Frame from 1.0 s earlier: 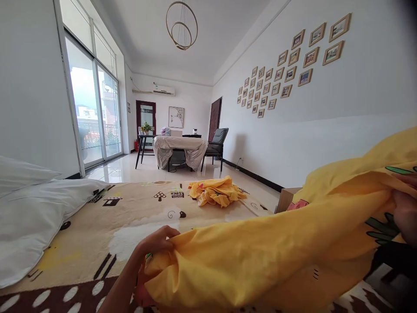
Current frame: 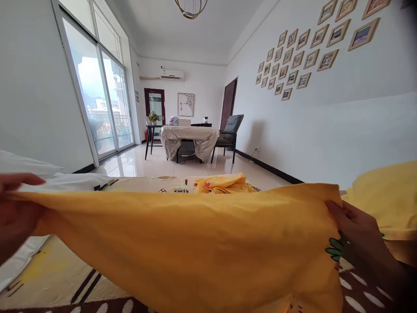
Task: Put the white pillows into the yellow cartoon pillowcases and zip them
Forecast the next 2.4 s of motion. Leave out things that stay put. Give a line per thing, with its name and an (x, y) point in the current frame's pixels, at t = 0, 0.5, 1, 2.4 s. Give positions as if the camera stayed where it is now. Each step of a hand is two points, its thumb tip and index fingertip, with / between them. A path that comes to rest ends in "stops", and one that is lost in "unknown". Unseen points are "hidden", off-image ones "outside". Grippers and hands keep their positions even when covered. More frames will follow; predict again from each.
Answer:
yellow cartoon pillowcase: hidden hidden (195, 234) (192, 253)

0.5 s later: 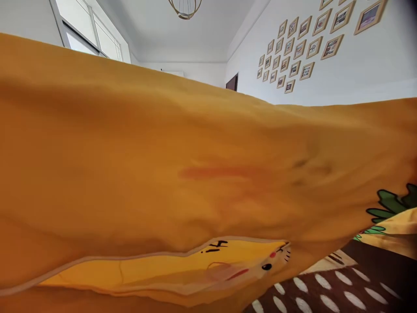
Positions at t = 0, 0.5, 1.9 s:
yellow cartoon pillowcase: hidden (190, 231) (191, 250)

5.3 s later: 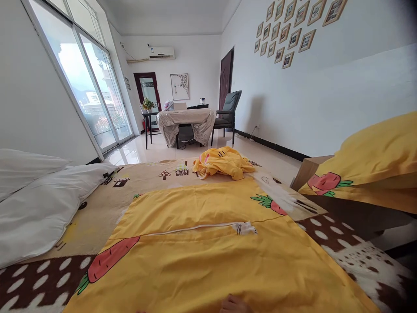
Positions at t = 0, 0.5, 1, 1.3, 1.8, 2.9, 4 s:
yellow cartoon pillowcase: hidden (200, 235) (205, 229) (203, 232) (198, 233) (200, 235) (197, 236)

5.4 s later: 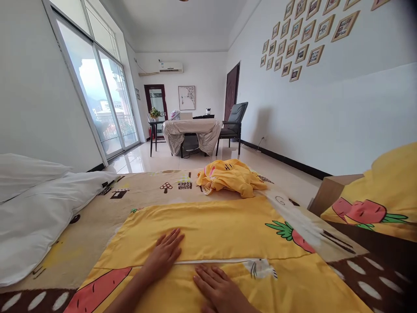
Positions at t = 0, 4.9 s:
yellow cartoon pillowcase: (199, 259) (197, 280)
left hand: (181, 251)/(185, 237) (183, 255)/(196, 217)

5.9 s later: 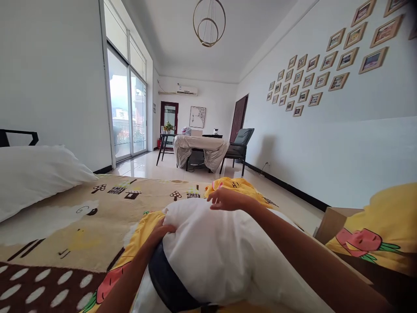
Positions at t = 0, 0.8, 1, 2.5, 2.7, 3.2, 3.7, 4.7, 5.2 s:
yellow cartoon pillowcase: (134, 256) (134, 256) (134, 256) (134, 256) (134, 256) (134, 256) (134, 256) (152, 301) (158, 312)
white pillow: (225, 256) (243, 257) (273, 257) (265, 257) (263, 253) (256, 249) (260, 249) (259, 261) (252, 253)
right hand: (210, 209)/(206, 203) (174, 235)/(178, 229) outside/(153, 275) (211, 234)/(191, 223) (202, 243)/(187, 222) (201, 244)/(198, 197) (221, 230)/(207, 210) (223, 222)/(208, 214) (220, 242)/(211, 249)

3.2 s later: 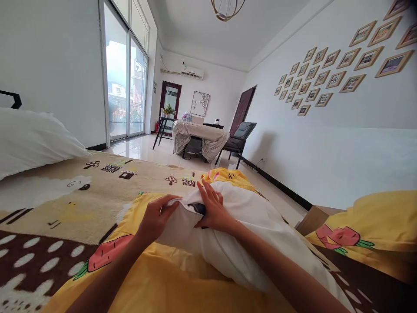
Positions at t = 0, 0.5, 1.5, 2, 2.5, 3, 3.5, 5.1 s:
yellow cartoon pillowcase: (173, 278) (173, 278) (154, 283) (149, 284) (148, 274) (149, 276) (153, 283) (168, 284)
white pillow: (251, 237) (257, 237) (251, 247) (245, 239) (246, 237) (250, 237) (256, 244) hidden
left hand: (178, 202)/(182, 200) (181, 210)/(188, 200) unknown
right hand: (195, 227)/(197, 183) (217, 216)/(205, 196) (219, 209)/(205, 200) (215, 226)/(205, 232) (189, 222)/(187, 224) (194, 217)/(189, 211) (184, 230)/(184, 231) unknown

